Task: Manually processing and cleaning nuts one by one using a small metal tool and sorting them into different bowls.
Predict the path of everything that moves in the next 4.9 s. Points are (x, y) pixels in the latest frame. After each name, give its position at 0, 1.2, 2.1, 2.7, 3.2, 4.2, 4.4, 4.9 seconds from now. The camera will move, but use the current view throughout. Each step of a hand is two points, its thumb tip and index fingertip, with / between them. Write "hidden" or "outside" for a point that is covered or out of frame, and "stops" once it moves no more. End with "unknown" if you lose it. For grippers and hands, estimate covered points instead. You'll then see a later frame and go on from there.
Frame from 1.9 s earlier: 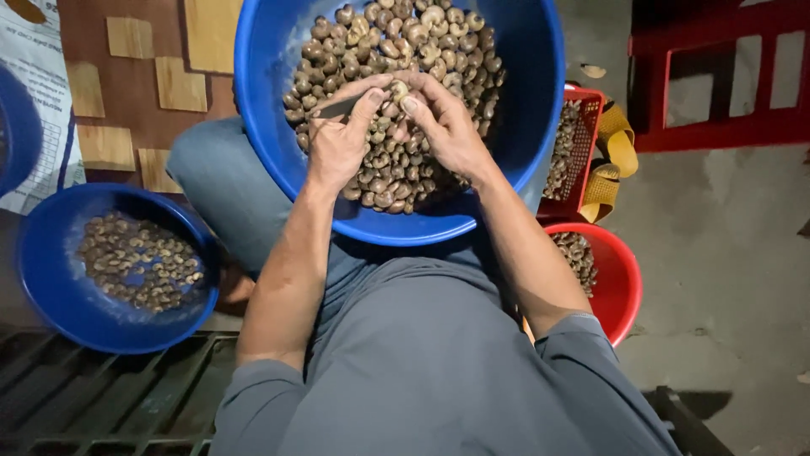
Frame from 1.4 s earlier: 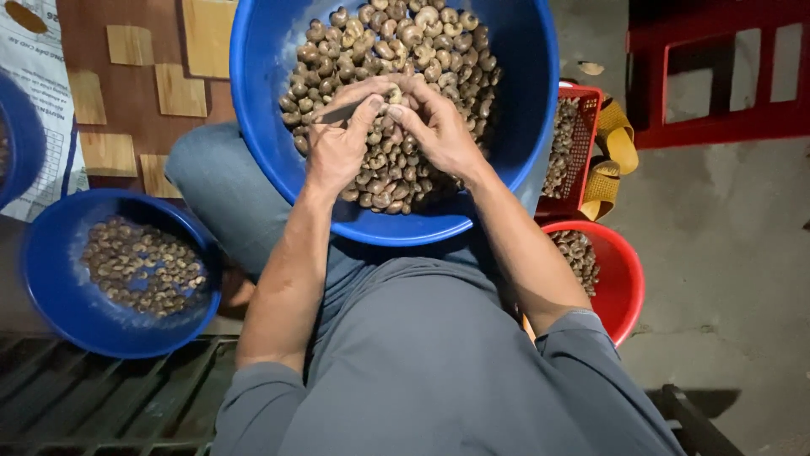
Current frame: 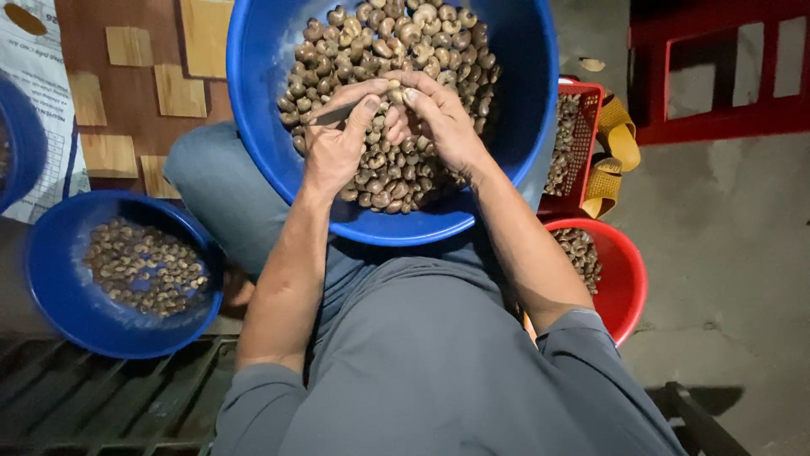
small metal knife: (335, 115) (360, 115) (342, 106) (344, 108) (348, 108) (335, 113) (330, 108) (330, 108)
left hand: (378, 107)/(387, 87) (385, 111)/(390, 95) (362, 98)/(361, 77) (372, 94)/(374, 83) (376, 93)/(380, 83) (374, 103)/(379, 82) (366, 93)/(369, 72) (372, 97)/(373, 76)
right hand: (412, 95)/(389, 79) (583, 223)/(585, 218) (394, 119)/(394, 110) (401, 112)/(399, 89) (394, 118)/(395, 98) (391, 99)/(382, 72) (391, 96)/(381, 72) (391, 94)/(380, 63)

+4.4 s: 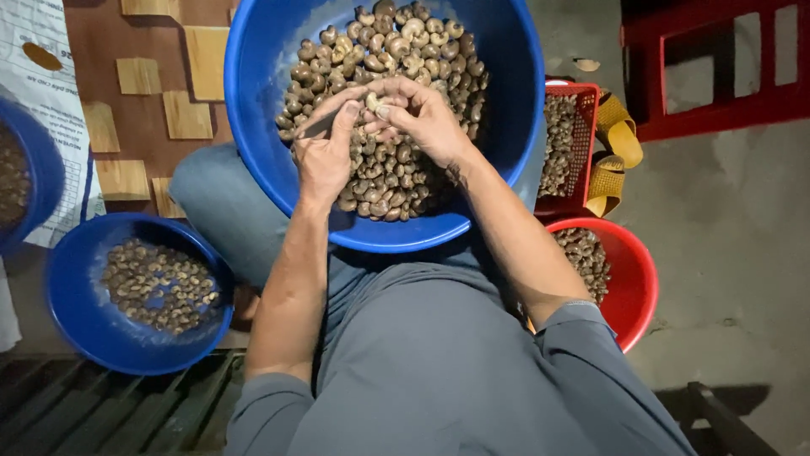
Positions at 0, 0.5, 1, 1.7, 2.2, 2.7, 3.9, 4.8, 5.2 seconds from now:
small metal knife: (321, 127) (320, 126) (324, 128) (318, 127) (315, 123) (320, 120) (325, 127) (329, 128) (334, 108)
cashew nut: (373, 103) (374, 102) (374, 100) (374, 100) (377, 101) (595, 152) hidden hidden hidden
left hand: (355, 110)/(357, 90) (360, 113)/(360, 93) (362, 113)/(363, 95) (356, 110)/(358, 91) (349, 110)/(353, 94) (350, 107)/(352, 89) (349, 111)/(345, 102) (333, 122)/(340, 111) (357, 88)/(370, 93)
right hand: (380, 110)/(369, 88) (380, 108)/(368, 80) (373, 114)/(371, 92) (377, 109)/(374, 89) (378, 111)/(376, 91) (582, 152)/(586, 147) (381, 115)/(376, 101) (372, 120)/(364, 113) (385, 93)/(381, 83)

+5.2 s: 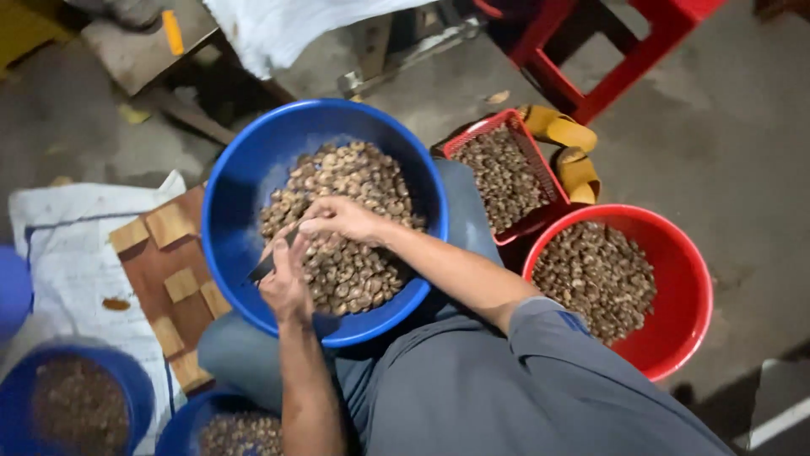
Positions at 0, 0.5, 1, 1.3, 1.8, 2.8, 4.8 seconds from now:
small metal knife: (268, 262) (263, 265) (261, 267) (262, 266) (268, 264) (263, 268) (284, 252)
left hand: (277, 240)/(292, 236) (272, 243)/(279, 230) (275, 243)/(281, 229) (277, 242)/(280, 228) (284, 239)/(287, 226) (275, 248)/(277, 236) (295, 233)/(299, 223)
right hand: (306, 228)/(306, 220) (305, 229)/(305, 220) (304, 228)/(305, 222) (306, 222)/(302, 211) (307, 228)/(300, 210) (552, 247)/(559, 226) outside

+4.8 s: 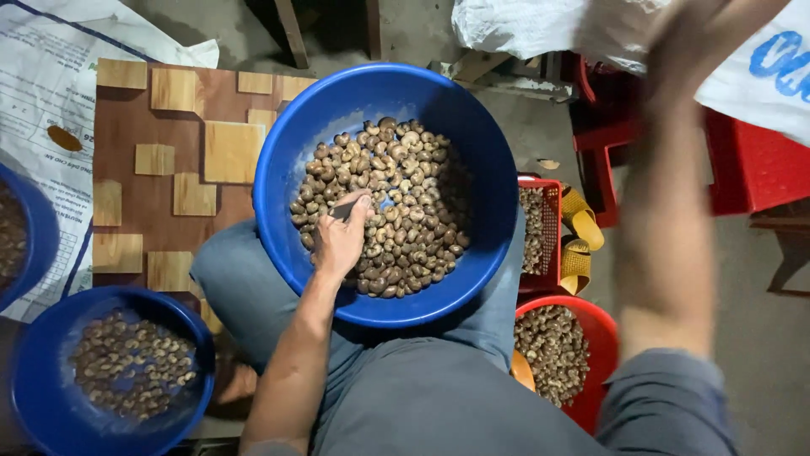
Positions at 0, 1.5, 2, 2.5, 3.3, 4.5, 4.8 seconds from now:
small metal knife: (344, 210) (335, 220) (324, 216) stops
left hand: (368, 199)/(373, 191) (363, 208)/(366, 198) (350, 203)/(355, 194) (345, 202)/(350, 194) (350, 204)/(357, 196) stops
right hand: (706, 1)/outside (372, 199)/(366, 190) (369, 206)/(364, 193) (370, 202)/(367, 194) stops

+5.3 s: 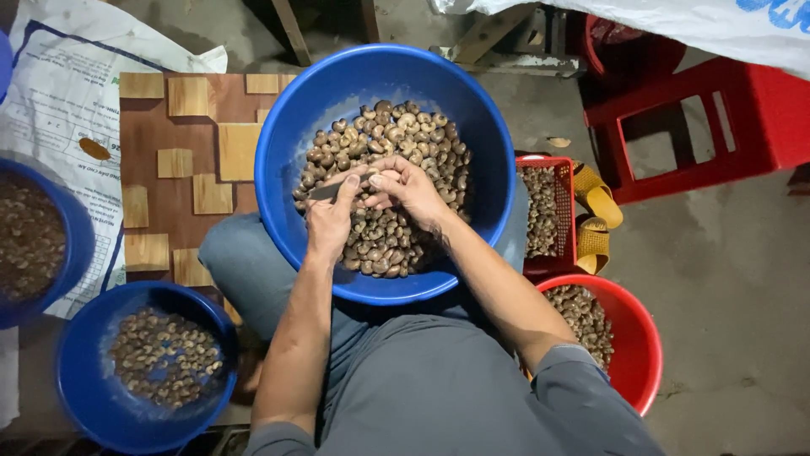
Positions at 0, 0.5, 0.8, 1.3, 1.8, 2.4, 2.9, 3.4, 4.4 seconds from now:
right hand: (376, 179)/(374, 167) (497, 172)/(507, 162) (559, 243)/(562, 241) (565, 227)/(574, 219) (377, 213)/(371, 206) (381, 181)/(374, 164) (378, 179)/(374, 165) (379, 178)/(375, 166) (374, 182)/(374, 164)

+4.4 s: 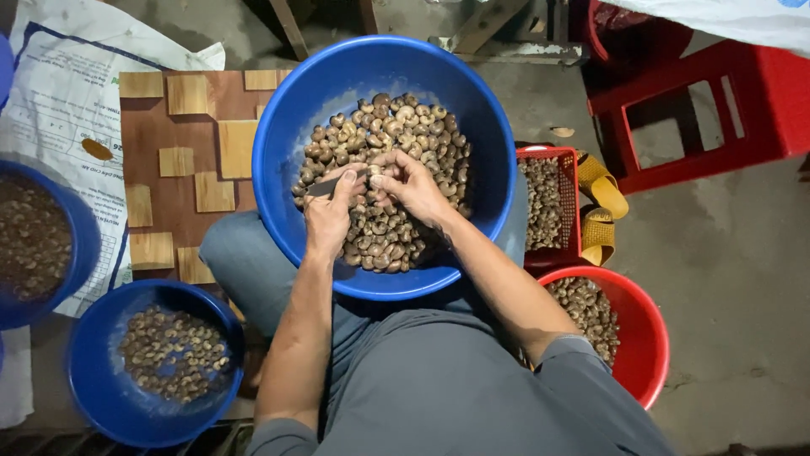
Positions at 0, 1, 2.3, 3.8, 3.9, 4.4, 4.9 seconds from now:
cashew nut: (375, 172) (466, 149) hidden hidden hidden hidden hidden
left hand: (352, 173)/(359, 166) (344, 174)/(353, 167) (335, 167)/(340, 161) (360, 178)/(365, 172) (356, 176)/(362, 170) (349, 174)/(356, 168) (348, 173)/(354, 167)
right hand: (374, 178)/(374, 160) (450, 155)/(462, 146) (373, 210)/(365, 189) (374, 182)/(373, 145) (373, 184)/(372, 143) (373, 182)/(376, 134) (372, 183)/(376, 130)

